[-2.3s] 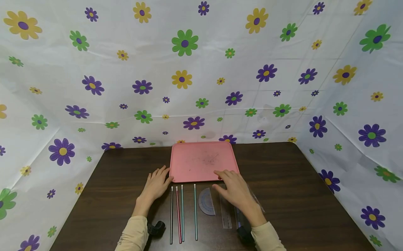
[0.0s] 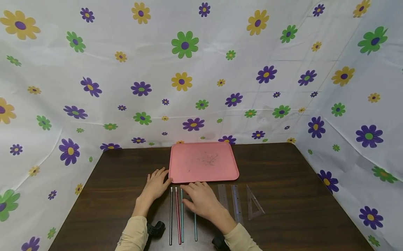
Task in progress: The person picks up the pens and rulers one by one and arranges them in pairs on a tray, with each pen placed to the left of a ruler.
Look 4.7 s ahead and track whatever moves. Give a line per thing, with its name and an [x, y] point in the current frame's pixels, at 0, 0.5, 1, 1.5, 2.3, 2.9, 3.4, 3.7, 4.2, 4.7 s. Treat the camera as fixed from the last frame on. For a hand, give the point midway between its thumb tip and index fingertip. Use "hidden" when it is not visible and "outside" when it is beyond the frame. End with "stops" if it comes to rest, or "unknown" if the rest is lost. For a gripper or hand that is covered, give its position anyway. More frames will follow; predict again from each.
right hand: [184, 195] [176, 199] [171, 205] [170, 208] [169, 211] [170, 217] [169, 216] [169, 215] [171, 213] [172, 207]

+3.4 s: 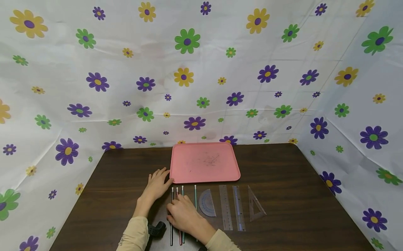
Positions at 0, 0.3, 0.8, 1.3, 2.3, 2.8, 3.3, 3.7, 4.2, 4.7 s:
black pencil with white tip: [172, 217] [171, 216] [173, 216] [174, 217] [181, 204] [183, 194] [183, 188] [184, 186] [184, 183] [183, 181]
right hand: [170, 218] [170, 217] [173, 214] [174, 208] [181, 194] [183, 184] [183, 180] [184, 177] stops

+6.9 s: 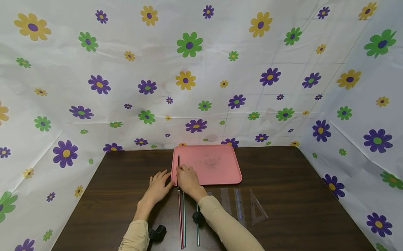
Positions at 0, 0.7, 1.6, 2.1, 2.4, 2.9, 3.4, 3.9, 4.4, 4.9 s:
right hand: [178, 172] [178, 173] [178, 174] [178, 174] [179, 173] [183, 174] [188, 175] [195, 178] [198, 182] [200, 187]

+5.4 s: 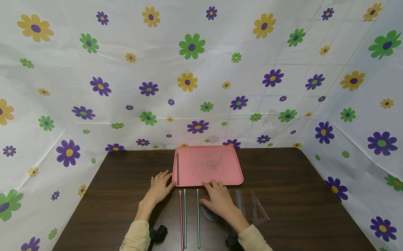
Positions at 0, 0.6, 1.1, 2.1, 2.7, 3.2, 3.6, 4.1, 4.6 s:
right hand: [204, 194] [206, 202] [206, 205] [205, 207] [205, 206] [206, 206] [205, 204] [210, 205] [209, 205]

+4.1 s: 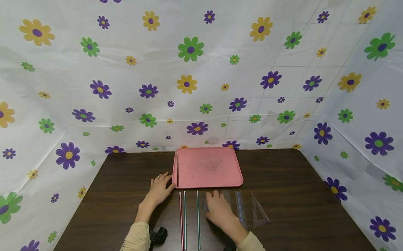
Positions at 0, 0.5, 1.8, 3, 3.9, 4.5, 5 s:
clear semicircular protractor: [210, 207] [210, 206] [209, 204] [210, 205] [210, 202] [206, 194] [203, 188]
right hand: [210, 207] [210, 207] [209, 206] [211, 201] [209, 194] [207, 184] [204, 179]

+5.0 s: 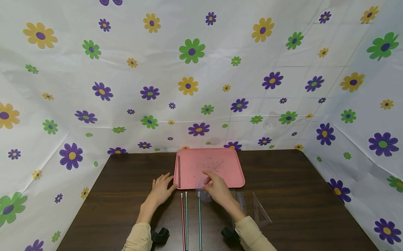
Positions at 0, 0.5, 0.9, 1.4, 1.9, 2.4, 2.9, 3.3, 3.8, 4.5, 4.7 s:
clear semicircular protractor: [204, 189] [201, 185] [199, 182] [197, 178] [195, 176] [193, 176] [192, 175] [191, 174] [190, 174] stops
right hand: [205, 180] [203, 176] [201, 173] [198, 171] [197, 169] [195, 168] [193, 167] [193, 166] [193, 166] [191, 173] [190, 173]

